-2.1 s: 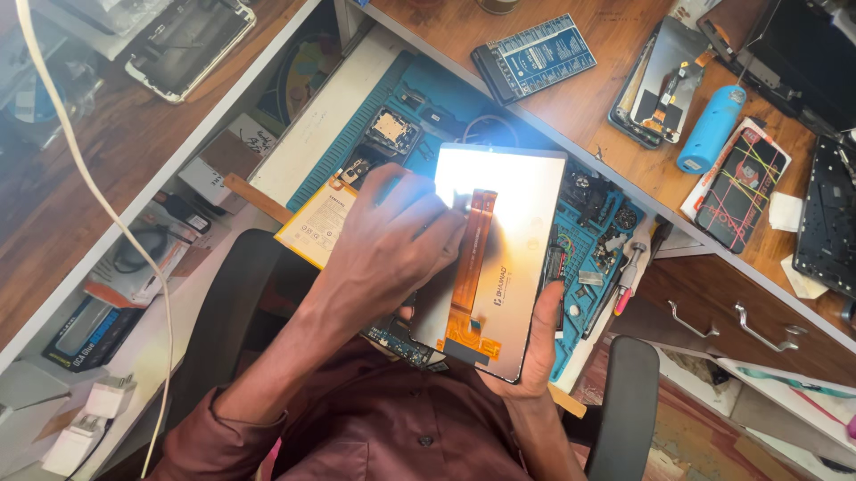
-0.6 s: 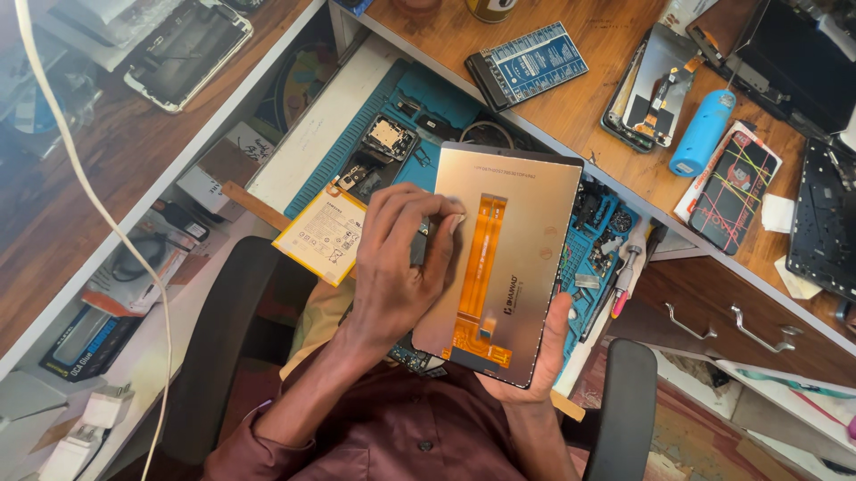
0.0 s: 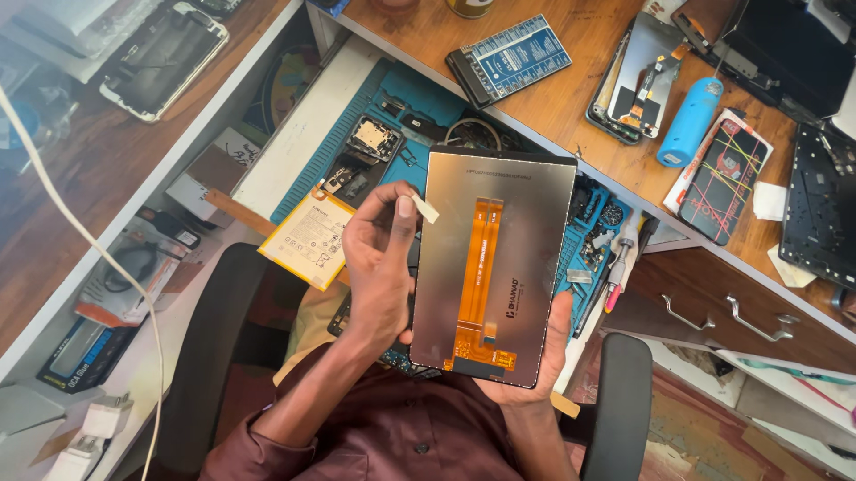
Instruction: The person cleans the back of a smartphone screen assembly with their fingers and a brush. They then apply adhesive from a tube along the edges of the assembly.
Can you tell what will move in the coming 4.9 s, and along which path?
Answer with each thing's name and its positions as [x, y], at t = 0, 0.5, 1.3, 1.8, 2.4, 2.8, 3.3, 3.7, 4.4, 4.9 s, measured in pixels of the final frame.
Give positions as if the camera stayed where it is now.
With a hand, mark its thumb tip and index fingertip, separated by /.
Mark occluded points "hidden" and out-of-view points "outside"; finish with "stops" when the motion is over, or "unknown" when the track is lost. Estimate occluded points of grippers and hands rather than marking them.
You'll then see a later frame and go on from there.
screen assembly with orange flex cable: [494, 265] [546, 260] [591, 268] [598, 267] [592, 268] [582, 268] [577, 270] stops
small strip of white tape: [425, 208] [372, 156] [498, 136] [500, 127] hidden hidden hidden hidden hidden hidden
left hand: [409, 201]/[423, 205] [360, 156]/[363, 155] [486, 135]/[495, 141] [485, 126]/[492, 131] [516, 148]/[505, 120] [534, 168]/[500, 102] [469, 158]/[502, 99] [493, 140]/[496, 102] [502, 117]/[498, 108] [505, 124]/[510, 107]
right hand: [566, 302]/[510, 277] [629, 294]/[534, 228] [667, 304]/[593, 237] [672, 302]/[602, 236] [667, 304]/[593, 239] [655, 303]/[582, 241] [654, 302]/[575, 238] [652, 301]/[572, 238] [654, 297]/[578, 229] [651, 294]/[573, 225]

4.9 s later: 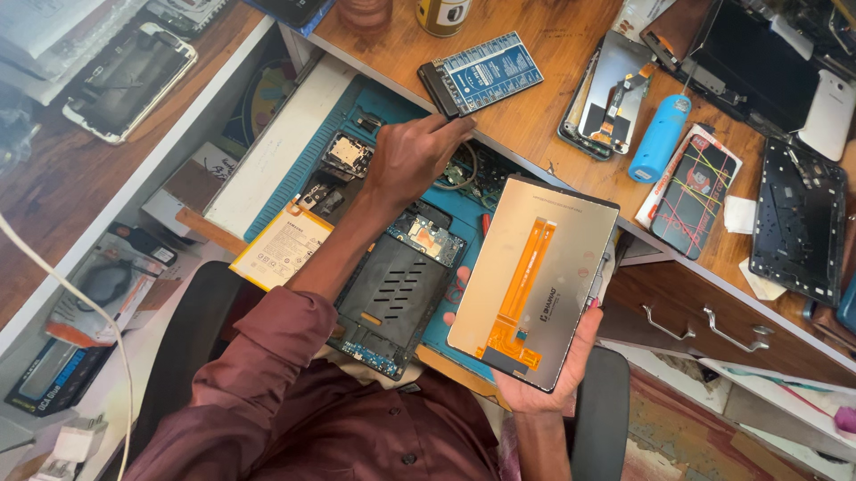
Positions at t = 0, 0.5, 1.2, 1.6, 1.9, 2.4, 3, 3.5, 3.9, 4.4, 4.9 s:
screen assembly with orange flex cable: [534, 281] [530, 282] [535, 278] [532, 280] [531, 281] [531, 282] [528, 283] [529, 286] [516, 292] [562, 305] [573, 316]
small strip of white tape: hidden hidden [473, 154] [468, 136] [470, 137] hidden hidden hidden hidden hidden hidden
left hand: [468, 138]/[472, 121] [465, 139]/[465, 122] [468, 154]/[467, 138] [463, 139]/[461, 124] [464, 132]/[454, 116] [477, 145]/[473, 112] [475, 132]/[469, 111] [454, 119]/[473, 105] [456, 139]/[466, 120] [373, 265]/[364, 227] [367, 260]/[367, 228]
right hand: [606, 310]/[534, 239] [605, 306]/[530, 236] [607, 308]/[531, 247] [605, 310]/[533, 241] [604, 308]/[532, 237] [604, 307]/[533, 238] [598, 311]/[522, 246] [602, 316]/[523, 255] [599, 318]/[511, 261] [625, 344]/[573, 305] [605, 335]/[603, 298]

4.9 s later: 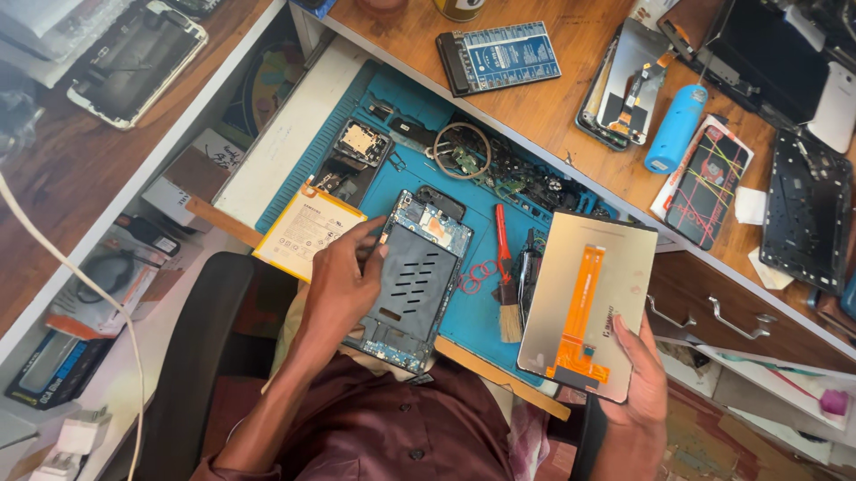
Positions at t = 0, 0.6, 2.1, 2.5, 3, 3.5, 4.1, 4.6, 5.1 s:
screen assembly with orange flex cable: [587, 305] [437, 246] [370, 255] [341, 272] [309, 266] [290, 263] [312, 266] [329, 272] [335, 270]
black slotted tablet frame: [408, 282] [235, 252] [358, 291] [347, 290] [361, 260] [356, 254] [373, 255] [388, 262] [393, 260]
dark grey phone housing: [441, 204] [441, 204] [441, 204] [441, 204] [437, 235] [449, 231] [568, 211] [702, 174] [713, 166]
left hand: [383, 250]/[381, 218] [222, 217]/[300, 179] [267, 233]/[308, 205] [288, 241]/[332, 239] [228, 231]/[257, 206] [226, 237]/[251, 221] [257, 236]/[293, 228] [279, 236]/[315, 235] [285, 234]/[325, 239]
right hand: [620, 323]/[616, 286] [469, 255]/[462, 231] [415, 257]/[399, 232] [396, 260]/[377, 246] [397, 244]/[462, 199] [415, 254]/[472, 189] [530, 228]/[617, 175] [664, 175]/[752, 151] [660, 191]/[727, 161]

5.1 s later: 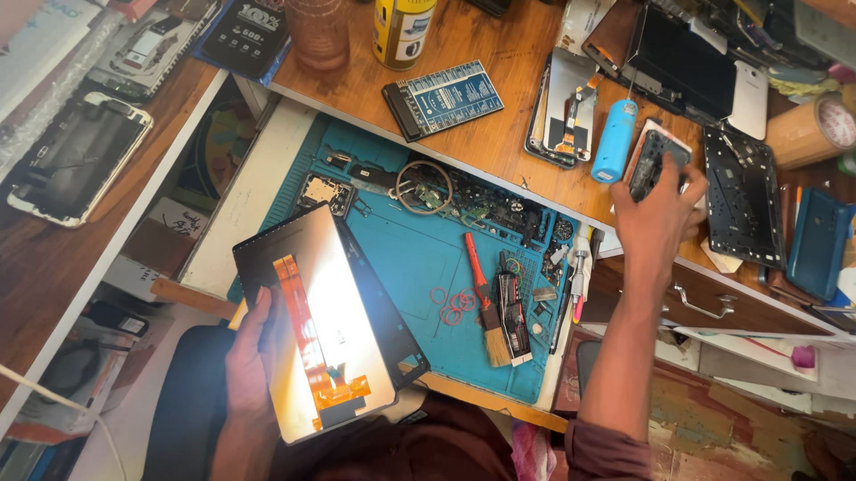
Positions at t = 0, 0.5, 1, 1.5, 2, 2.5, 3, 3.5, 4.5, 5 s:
screen assembly with orange flex cable: [314, 323] [293, 322] [340, 312] [302, 294] [357, 299] [361, 308] [374, 305] [376, 299] [373, 270] [372, 253]
black slotted tablet frame: [370, 305] [353, 302] [407, 334] [403, 303] [499, 292] [487, 297] [486, 296] [488, 297] [411, 324] [405, 335]
left hand: [258, 296]/[300, 293] [237, 297]/[273, 292] [298, 269]/[339, 268] [257, 264]/[293, 265] [343, 258]/[358, 278] [362, 271]/[353, 280] [379, 276]/[355, 252] [381, 273]/[356, 234] [347, 261]/[381, 250] [337, 266]/[379, 238]
right hand: [613, 196]/[667, 160] [599, 220]/[645, 194] [413, 323]/[398, 296] [439, 314]/[430, 294] [542, 298]/[530, 277] [532, 302]/[518, 284] [533, 303]/[518, 283] [535, 303]/[521, 283] [475, 321]/[448, 297] [535, 311]/[535, 290]

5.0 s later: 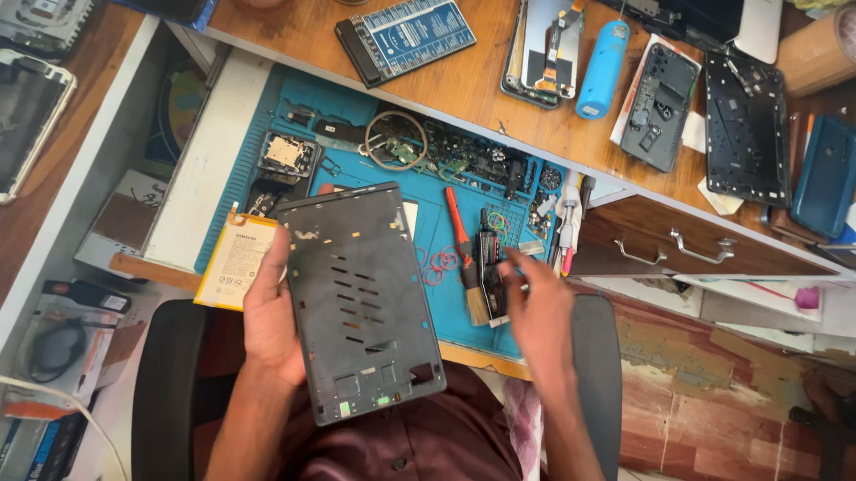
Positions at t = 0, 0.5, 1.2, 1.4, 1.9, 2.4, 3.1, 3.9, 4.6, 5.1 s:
black slotted tablet frame: [360, 302] [341, 304] [366, 325] [367, 348] [367, 359] [349, 353] [353, 314] [359, 325] [375, 332] [360, 331]
small metal scraper blade: hidden hidden hidden hidden hidden [496, 269] [327, 300] [274, 372] hidden hidden
left hand: [277, 232]/[327, 200] [238, 242]/[305, 202] [241, 248]/[329, 205] [242, 252]/[349, 208] [238, 260]/[359, 217] [168, 299]/[312, 261] [178, 344]/[330, 250] [182, 336]/[361, 289] [195, 327]/[359, 313] [155, 334]/[367, 305]
right hand: [508, 270]/[508, 248] [465, 285]/[497, 226] [471, 287]/[456, 259] [478, 282]/[466, 270] [482, 271]/[458, 250] [473, 280]/[489, 249] [340, 319]/[352, 288] [297, 390]/[295, 362] [323, 361]/[323, 335] [319, 347]/[323, 320]

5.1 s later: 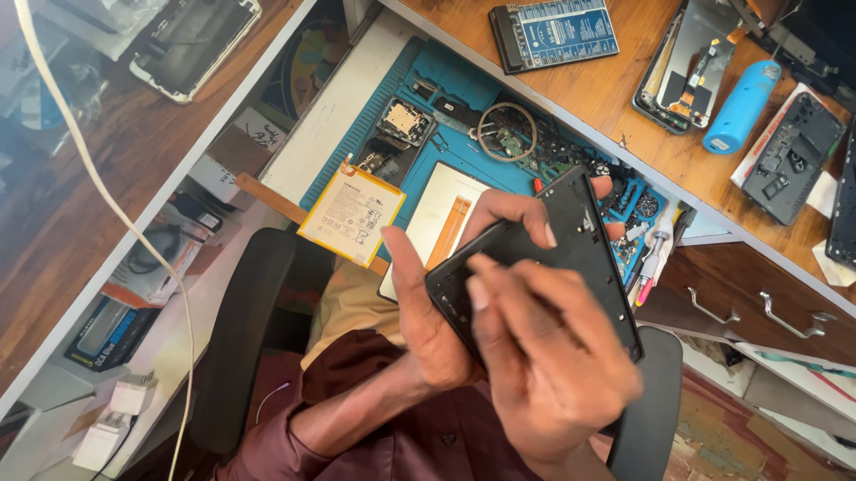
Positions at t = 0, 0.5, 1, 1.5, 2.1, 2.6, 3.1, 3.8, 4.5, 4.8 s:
black slotted tablet frame: [542, 278] [541, 274] [541, 275] [544, 292] [529, 361] [529, 360] [530, 349] [533, 334] [518, 249] [513, 236]
small metal scraper blade: hidden hidden hidden hidden [491, 253] [497, 254] hidden hidden hidden [444, 333]
left hand: [375, 229]/[533, 260] [377, 233]/[536, 258] [375, 221]/[526, 262] [403, 198]/[540, 255] [484, 190]/[554, 273] [493, 195]/[585, 269] [467, 182]/[593, 242] [484, 241]/[554, 283] [465, 167]/[568, 196] [458, 151]/[566, 175]
right hand: [476, 287]/[494, 262] [483, 275]/[506, 250] [492, 279]/[504, 252] [459, 299]/[475, 274] [502, 261]/[511, 234] [515, 271]/[523, 245] [496, 310]/[493, 286] [503, 334]/[501, 309] [478, 303]/[475, 282] [465, 339]/[448, 318]

